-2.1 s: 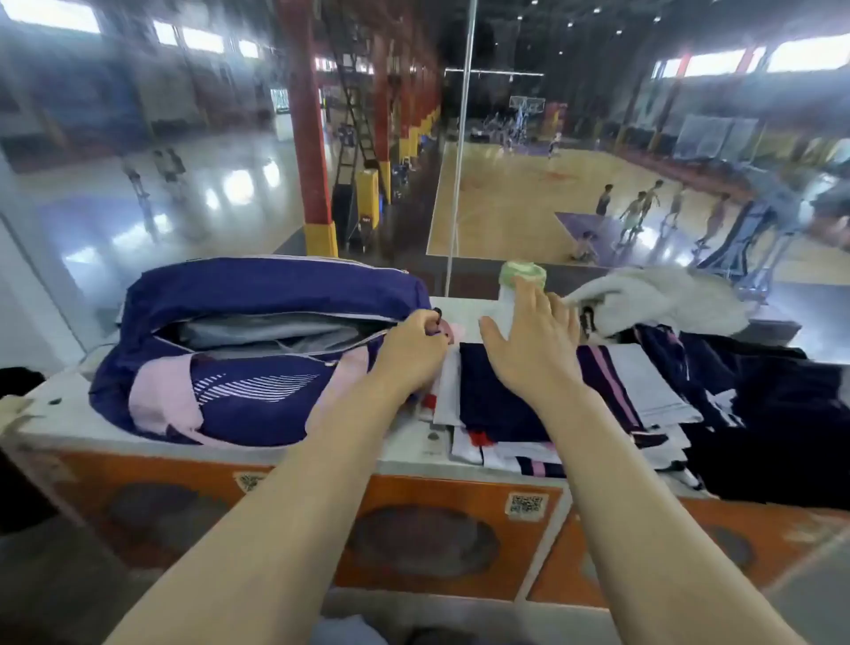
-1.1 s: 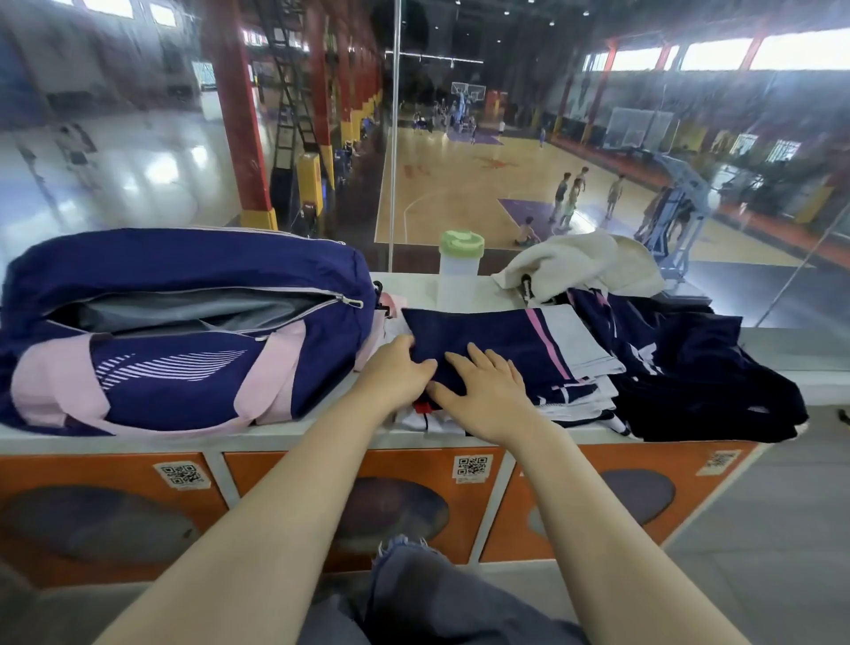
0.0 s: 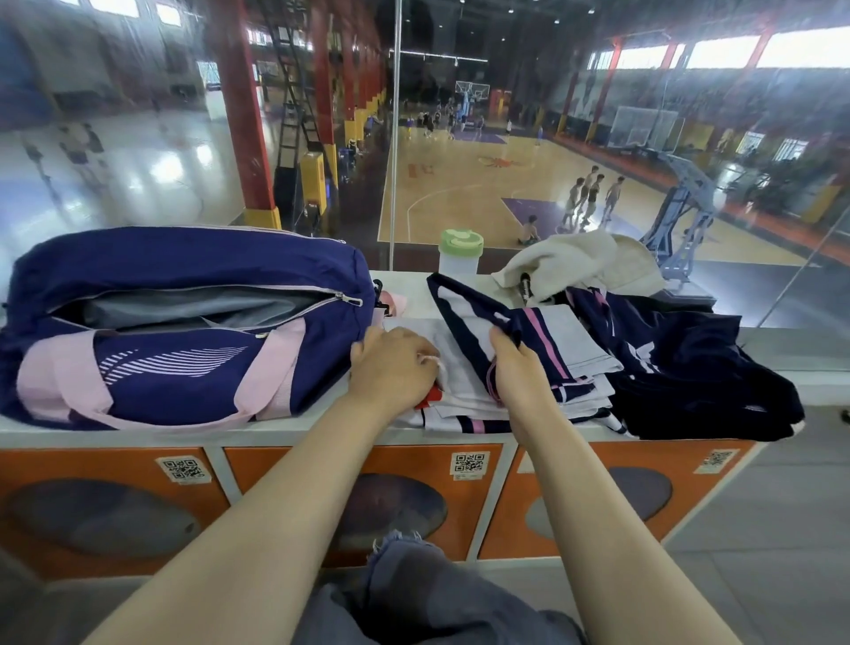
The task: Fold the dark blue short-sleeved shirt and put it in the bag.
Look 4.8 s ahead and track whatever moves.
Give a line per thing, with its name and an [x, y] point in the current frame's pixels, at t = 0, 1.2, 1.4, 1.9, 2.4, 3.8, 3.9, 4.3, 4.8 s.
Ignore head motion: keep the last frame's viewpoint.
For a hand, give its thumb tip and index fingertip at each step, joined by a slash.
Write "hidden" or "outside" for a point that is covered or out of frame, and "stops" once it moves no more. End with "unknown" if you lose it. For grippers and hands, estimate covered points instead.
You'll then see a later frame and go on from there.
navy duffel bag with pink straps: [186, 332] [186, 332] [186, 332] [186, 332] [186, 332] [216, 360] [217, 363] [213, 351] [214, 345]
dark blue shirt with white and pink trim: [521, 340] [534, 348] [532, 348] [534, 342] [462, 312] [344, 280] [346, 283] [336, 306] [266, 307]
left hand: [421, 351]/[437, 347] [530, 366]/[531, 335] [530, 365]/[531, 336] [511, 320]/[475, 314] [448, 290]/[450, 281] [231, 311]/[247, 301] [233, 321]/[251, 304] [232, 274]/[235, 246] [213, 241]/[236, 206]
right hand: [497, 328]/[489, 327] [561, 317]/[575, 307] [504, 308]/[515, 279] [506, 313]/[518, 307] [465, 251]/[452, 282] [352, 272]/[355, 266] [356, 276]/[361, 269] [339, 287]/[328, 286] [278, 288]/[279, 281]

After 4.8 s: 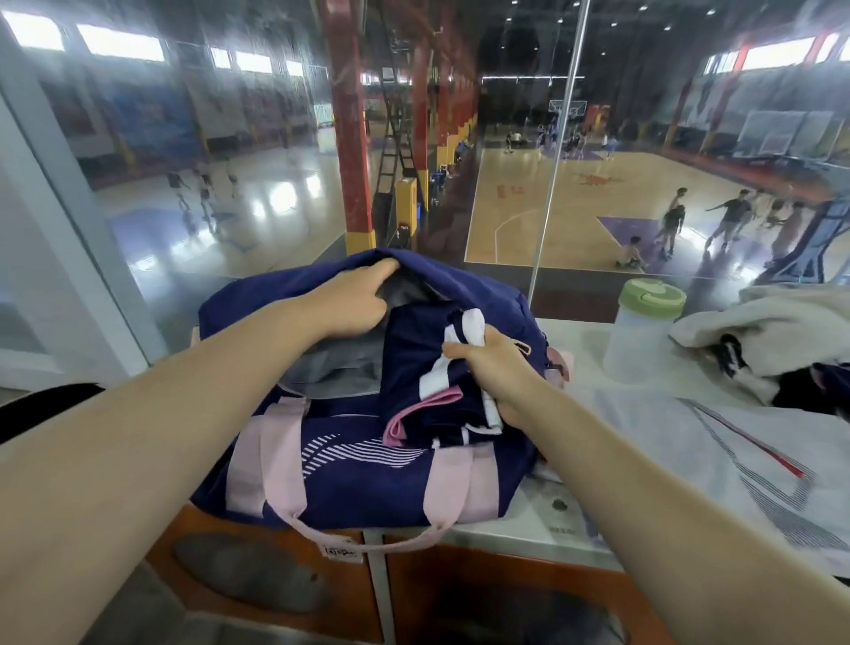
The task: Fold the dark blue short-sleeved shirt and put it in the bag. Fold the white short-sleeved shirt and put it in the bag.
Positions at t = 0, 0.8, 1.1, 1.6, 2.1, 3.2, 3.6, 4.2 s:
navy duffel bag with pink straps: [365, 402] [353, 420] [353, 420] [353, 420] [359, 422] [379, 431] [380, 443] [382, 471]
dark blue shirt with white and pink trim: [436, 375] [429, 378] [446, 384] [457, 392] [452, 392] [459, 359] [474, 357] [497, 422]
left hand: [379, 295]/[400, 255] [418, 471]/[416, 456] [438, 365]/[445, 360] [439, 384]/[433, 362] [439, 384]/[425, 359] [504, 408]/[508, 368] [496, 375]/[493, 362] [637, 429]/[647, 378]
right hand: [444, 350]/[445, 341] [448, 346]/[453, 336] [443, 354]/[448, 342] [450, 344]/[468, 369] [497, 443]/[507, 435] [507, 364]/[483, 313] [515, 363]/[495, 311] [682, 436]/[672, 406]

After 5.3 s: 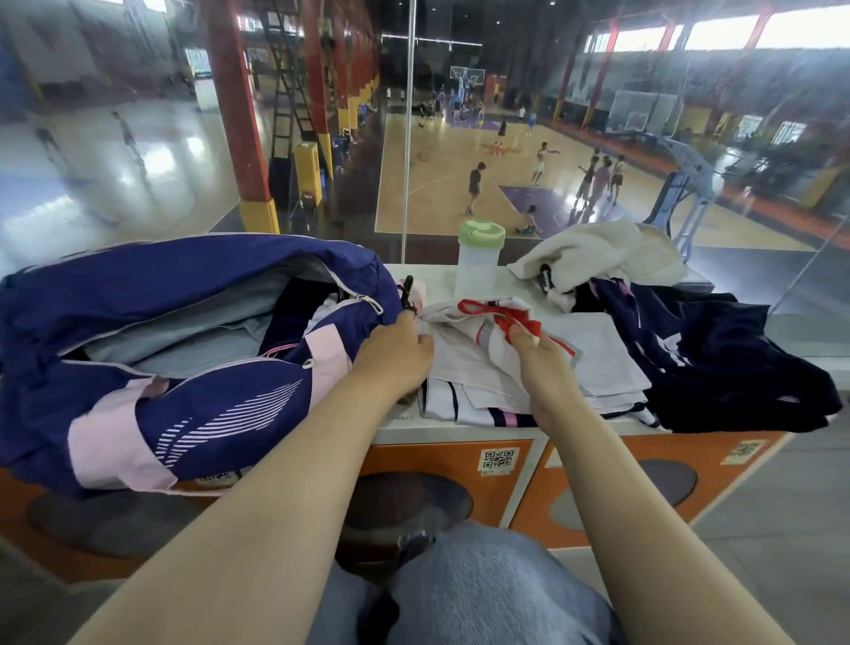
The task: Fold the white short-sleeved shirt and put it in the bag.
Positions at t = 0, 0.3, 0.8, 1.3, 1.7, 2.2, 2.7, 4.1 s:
white shirt with red trim: [531, 356] [528, 357] [526, 354] [506, 349] [528, 358] [539, 348] [539, 346] [525, 282]
left hand: [420, 334]/[413, 312] [414, 336]/[402, 334] [418, 329]/[411, 344] [477, 290]/[493, 298] [514, 346]/[526, 327] [521, 366]/[534, 343] [546, 370]/[556, 369] [503, 277]/[522, 270]
right hand: [516, 323]/[503, 324] [521, 322]/[508, 323] [523, 320]/[512, 316] [518, 301]/[479, 325] [472, 297]/[481, 312] [552, 315]/[546, 310] [562, 300]/[550, 296] [591, 247]/[553, 269]

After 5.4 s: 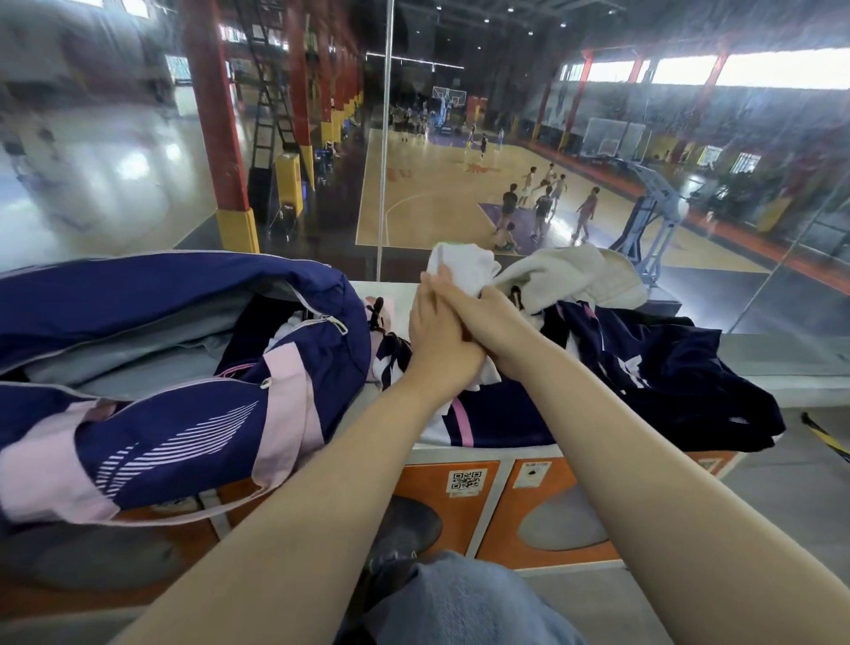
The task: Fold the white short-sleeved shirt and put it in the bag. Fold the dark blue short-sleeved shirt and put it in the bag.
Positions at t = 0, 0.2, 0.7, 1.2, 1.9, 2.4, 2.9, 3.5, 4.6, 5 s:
navy duffel bag with pink straps: [162, 383] [162, 383] [162, 383] [162, 383] [191, 380] [193, 369] [190, 376] [153, 379] [142, 396] [142, 396]
white shirt with red trim: [465, 293] [458, 319] [372, 308] [214, 348] [201, 386] [190, 347] [205, 356] [204, 340] [172, 352] [172, 352]
dark blue shirt with pink collar: [491, 410] [491, 410] [491, 410] [491, 410] [491, 410] [491, 410] [491, 410] [491, 410] [491, 410] [485, 390]
left hand: [483, 330]/[438, 274] [458, 330]/[442, 267] [325, 278]/[352, 294] [173, 307]/[183, 327] [140, 311]/[148, 315] [122, 268]/[135, 249] [191, 343]/[199, 321] [216, 348]/[212, 314] [351, 357]/[353, 322] [424, 367]/[402, 355]
right hand: [428, 274]/[432, 300] [435, 284]/[429, 295] [369, 280]/[345, 284] [196, 311]/[205, 316] [207, 354]/[203, 327] [188, 300]/[181, 289] [201, 326]/[217, 303] [171, 411]/[152, 427] [372, 364]/[372, 335] [454, 394]/[463, 369]

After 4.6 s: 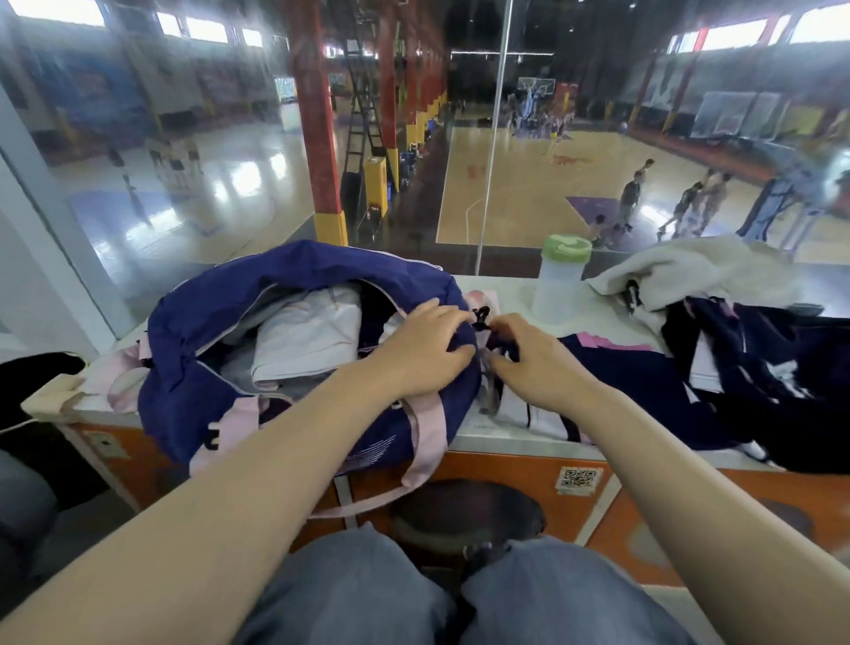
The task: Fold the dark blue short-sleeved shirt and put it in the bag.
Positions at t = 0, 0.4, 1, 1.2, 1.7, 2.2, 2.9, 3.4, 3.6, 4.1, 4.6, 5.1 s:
dark blue shirt with pink collar: [618, 388] [596, 387] [589, 386] [579, 380] [568, 383] [560, 377] [541, 371] [526, 345] [476, 336] [328, 364] [281, 362] [295, 365]
left hand: [469, 344]/[469, 311] [538, 358]/[512, 346] [554, 340]/[521, 352] [565, 365]/[507, 350] [539, 361]/[487, 348] [544, 376]/[534, 379] [545, 361]/[532, 362] [514, 344]/[500, 335] [453, 330]/[420, 292] [295, 364]/[292, 319] [199, 371]/[197, 369] [189, 372]/[200, 309]
right hand: [488, 352]/[486, 324] [569, 387]/[576, 362] [544, 390]/[550, 373] [555, 377]/[547, 365] [617, 402]/[666, 417] [614, 365]/[613, 329] [603, 346]/[616, 325] [541, 324]/[537, 322] [494, 321]/[486, 315] [328, 359]/[347, 317] [289, 335]/[258, 285] [304, 345]/[269, 302]

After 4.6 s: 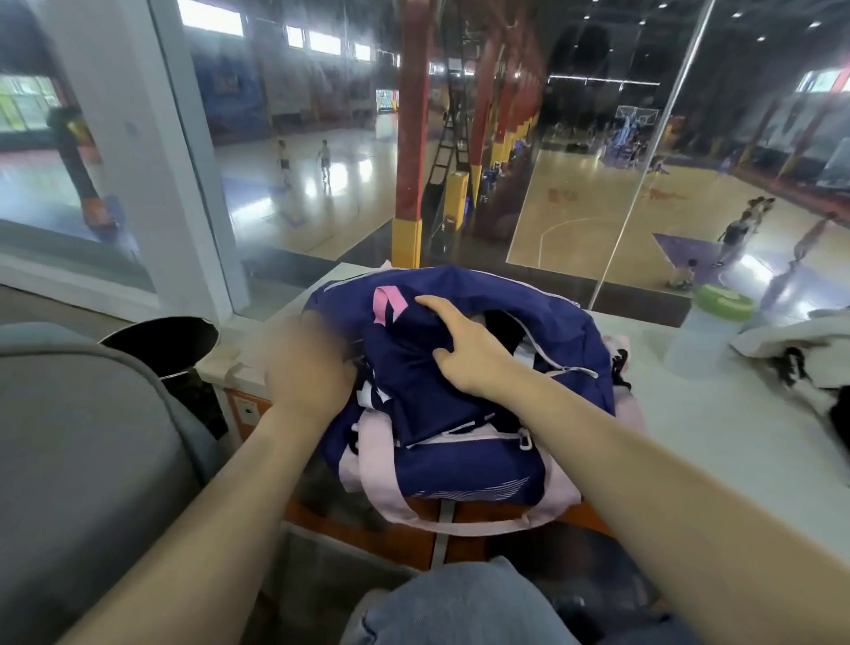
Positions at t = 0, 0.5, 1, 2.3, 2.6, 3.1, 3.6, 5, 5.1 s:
dark blue shirt with pink collar: [418, 370] [426, 376] [378, 352] [366, 321] [364, 320] [335, 329] stops
left hand: [348, 364]/[343, 362] [338, 364]/[353, 306] [339, 339]/[369, 269] [338, 334]/[359, 267] [344, 341]/[360, 281] [454, 357]/[471, 302] [766, 436]/[787, 382] [706, 439]/[689, 408] [719, 443]/[682, 380]
right hand: [441, 348]/[420, 295] [447, 359]/[420, 311] [385, 323]/[375, 310] [331, 355]/[331, 322] [349, 346]/[351, 321] [490, 370]/[490, 343] [811, 423]/[814, 399] [702, 471]/[724, 447] [739, 450]/[742, 448]

